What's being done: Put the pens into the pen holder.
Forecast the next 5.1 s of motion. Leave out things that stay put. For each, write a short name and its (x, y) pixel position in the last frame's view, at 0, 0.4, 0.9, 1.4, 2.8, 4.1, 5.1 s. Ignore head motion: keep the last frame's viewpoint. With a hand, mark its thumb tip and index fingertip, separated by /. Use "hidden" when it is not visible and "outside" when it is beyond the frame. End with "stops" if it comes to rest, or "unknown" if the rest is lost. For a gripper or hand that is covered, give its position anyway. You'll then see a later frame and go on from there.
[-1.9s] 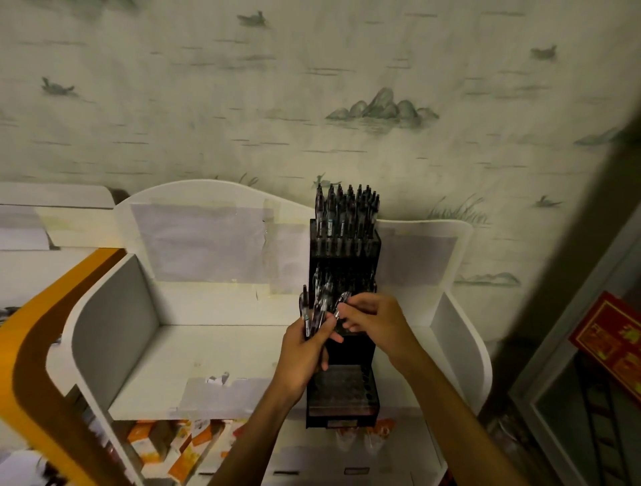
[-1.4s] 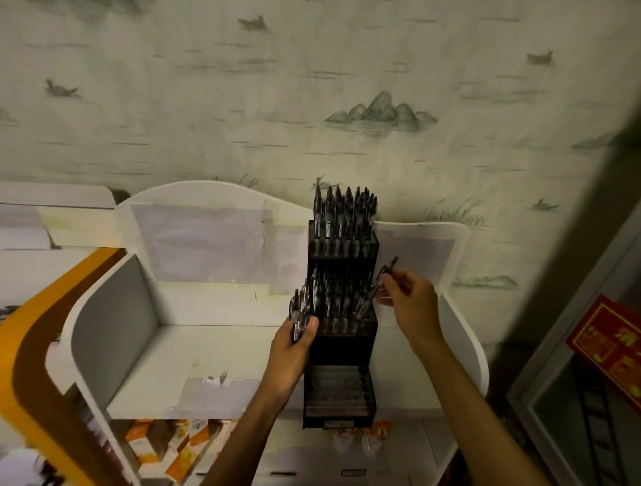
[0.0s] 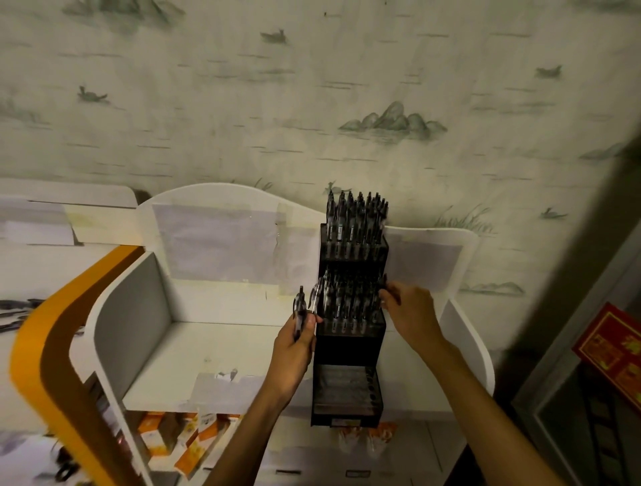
bunch of black pens: (303, 309) (302, 310) (306, 321) (285, 329) (289, 328) hidden hidden
black gel pen: hidden hidden (328, 315) (334, 331) (325, 355) hidden hidden
black gel pen: hidden hidden hidden hidden hidden (338, 323) (334, 364)
left hand: (310, 314)/(322, 320) (310, 318)/(320, 323) (320, 326)/(325, 338) (292, 332)/(303, 344) (296, 336)/(302, 354) (294, 335)/(303, 347) (302, 336)/(298, 351)
right hand: (383, 291)/(382, 296) (379, 304)/(378, 309) (334, 314)/(331, 312) (350, 312)/(350, 315) (324, 354)/(327, 363) (351, 306)/(348, 304) (333, 353)/(337, 362)

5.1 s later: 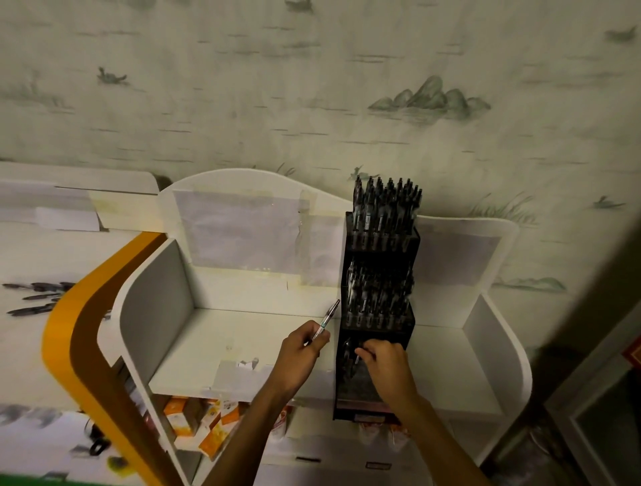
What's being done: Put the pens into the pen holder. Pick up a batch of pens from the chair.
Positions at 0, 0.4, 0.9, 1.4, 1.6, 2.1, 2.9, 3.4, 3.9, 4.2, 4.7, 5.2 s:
black gel pen: (324, 322) (327, 321) (344, 330) (369, 337) (375, 339) (367, 356) hidden hidden hidden hidden hidden hidden
left hand: (326, 330)/(322, 346) (328, 331)/(325, 343) (344, 338)/(347, 340) (338, 347)/(340, 337) (332, 346)/(334, 331) (329, 350)/(330, 334) (265, 358)/(263, 336) (61, 389)/(77, 366) outside outside outside outside/(13, 292)
right hand: (357, 348)/(361, 358) (356, 351)/(364, 365) (358, 327)/(357, 321) (382, 317)/(383, 316) (379, 325)/(382, 322) (367, 346)/(369, 351) (303, 355)/(301, 342) (120, 383)/(123, 366) outside outside (3, 314)/(11, 301) (30, 305)/(41, 295)

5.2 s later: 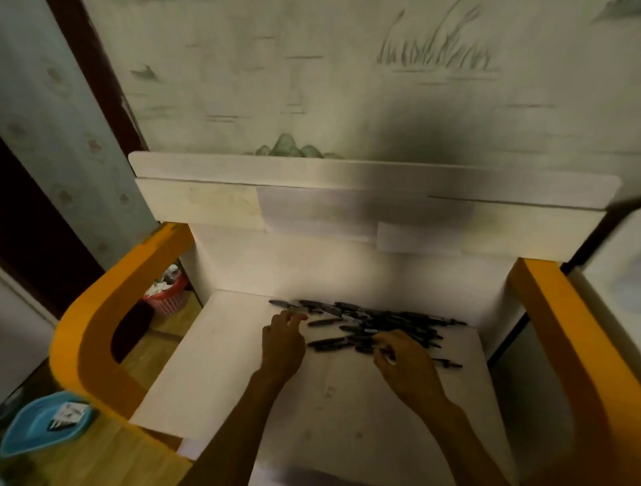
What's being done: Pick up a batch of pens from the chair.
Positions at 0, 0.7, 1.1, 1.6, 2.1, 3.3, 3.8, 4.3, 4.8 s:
bunch of black pens: (349, 323) (349, 323) (349, 323) (357, 316) (350, 321) (365, 325) (339, 325) (327, 315) (299, 305)
left hand: (295, 337)/(305, 317) (290, 315)/(297, 303) (346, 314)/(352, 302) (338, 319)/(341, 301) (327, 328)/(331, 313) (368, 324)/(365, 314) (340, 329)/(329, 324) (320, 321)/(312, 324) (317, 323)/(307, 324)
right hand: (373, 351)/(371, 334) (386, 345)/(385, 333) (401, 339)/(397, 328) (409, 340)/(404, 329) (407, 340)/(402, 331) (414, 339)/(408, 330) (404, 341)/(399, 332) (402, 340)/(397, 330) (379, 332)/(373, 323)

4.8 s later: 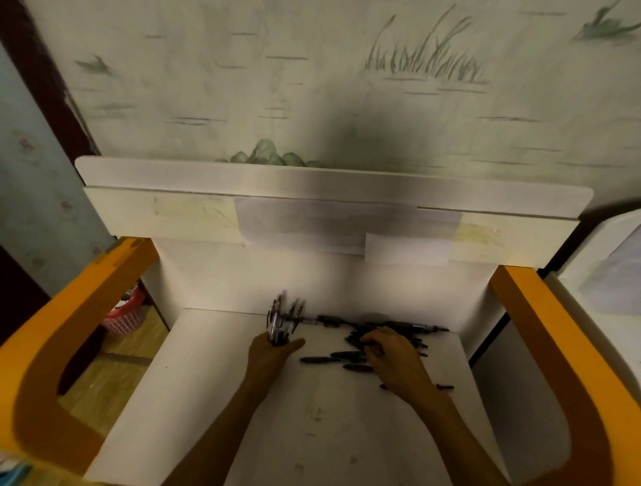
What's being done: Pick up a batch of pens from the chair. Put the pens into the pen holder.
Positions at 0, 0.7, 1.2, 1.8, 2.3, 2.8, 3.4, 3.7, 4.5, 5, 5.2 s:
bunch of black pens: (281, 323) (269, 318) (265, 321) (313, 303) (491, 358) outside outside outside outside outside outside
left hand: (302, 341)/(291, 343) (285, 316)/(282, 324) (277, 322)/(274, 317) (325, 320)/(322, 310) (505, 380)/(499, 396) outside outside outside outside outside outside
right hand: (367, 347)/(361, 337) (364, 348)/(358, 337) (366, 352)/(361, 342) (392, 342)/(385, 329) (632, 454)/(617, 417) outside outside outside outside outside outside

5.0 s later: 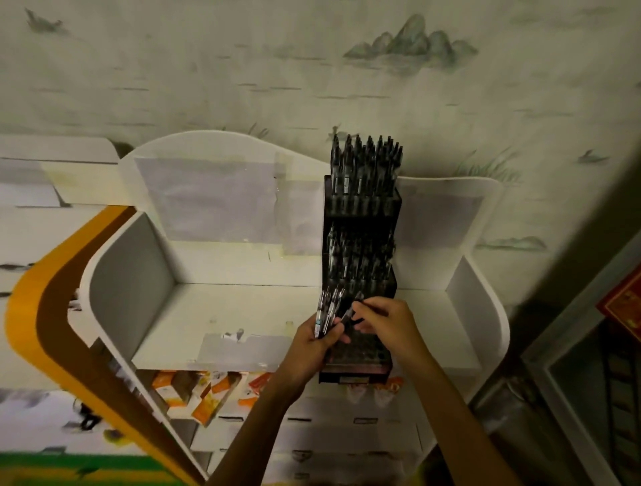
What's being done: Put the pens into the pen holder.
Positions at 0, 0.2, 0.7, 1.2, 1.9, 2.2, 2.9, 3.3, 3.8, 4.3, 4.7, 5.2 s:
bunch of black pens: (327, 312) (319, 313) (299, 308) (294, 304) (311, 305) (313, 302) (298, 302) (299, 302) (309, 306) (317, 311) (306, 311) (299, 311)
black gel pen: (350, 312) (350, 315) (365, 310) (360, 327) hidden hidden hidden hidden hidden hidden hidden hidden
black gel pen: hidden hidden hidden hidden (337, 300) (345, 302) (376, 310) (371, 326) hidden hidden hidden hidden
black gel pen: hidden hidden hidden hidden hidden hidden hidden hidden hidden (344, 308) (372, 310) (382, 317)
left hand: (340, 322)/(343, 324) (329, 319)/(334, 326) (310, 313)/(311, 319) (302, 312)/(308, 320) (324, 312)/(329, 318) (326, 305)/(332, 309) (307, 309)/(312, 312) (308, 307)/(314, 307) (318, 309)/(326, 312) (325, 310)/(335, 327) (309, 315)/(316, 324) (306, 313)/(317, 314)
right hand: (356, 303)/(352, 307) (370, 295)/(364, 299) (372, 296)/(370, 305) (359, 316)/(362, 328) (341, 304)/(337, 299) (356, 291)/(351, 292) (382, 297)/(378, 305) (371, 313)/(372, 325) (362, 306)/(360, 314) (356, 296)/(351, 295) (383, 292)/(380, 294) (388, 302)/(386, 311)

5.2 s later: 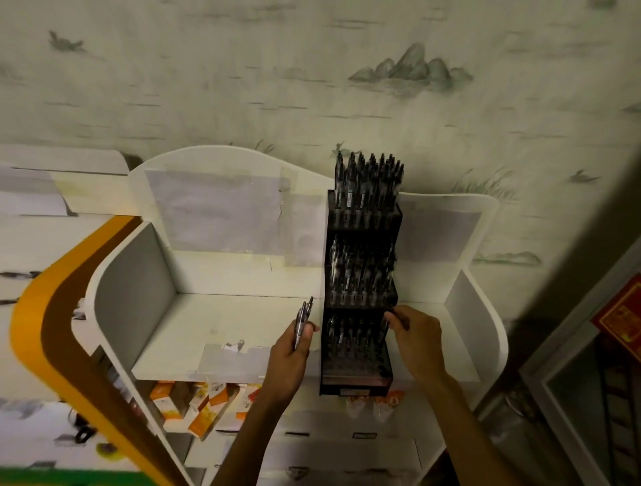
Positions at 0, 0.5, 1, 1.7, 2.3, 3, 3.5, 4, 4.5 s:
black gel pen: hidden hidden hidden (330, 318) (336, 327) (330, 340) hidden hidden hidden
black gel pen: hidden hidden hidden (306, 323) (300, 325) (304, 324) (318, 329) (344, 318) (346, 329)
left hand: (310, 324)/(319, 325) (316, 327)/(324, 327) (316, 326)/(326, 330) (314, 323)/(320, 333) (302, 327)/(303, 334) (306, 328)/(308, 331) (321, 332)/(322, 331) (314, 336)/(313, 319) (311, 334)/(309, 317)
right hand: (389, 314)/(387, 323) (378, 329)/(383, 346) (368, 325)/(369, 334) (339, 312)/(337, 308) (340, 318)/(343, 312) (329, 334)/(332, 344) (334, 318)/(330, 315) (358, 304)/(357, 298) (352, 318)/(351, 310)

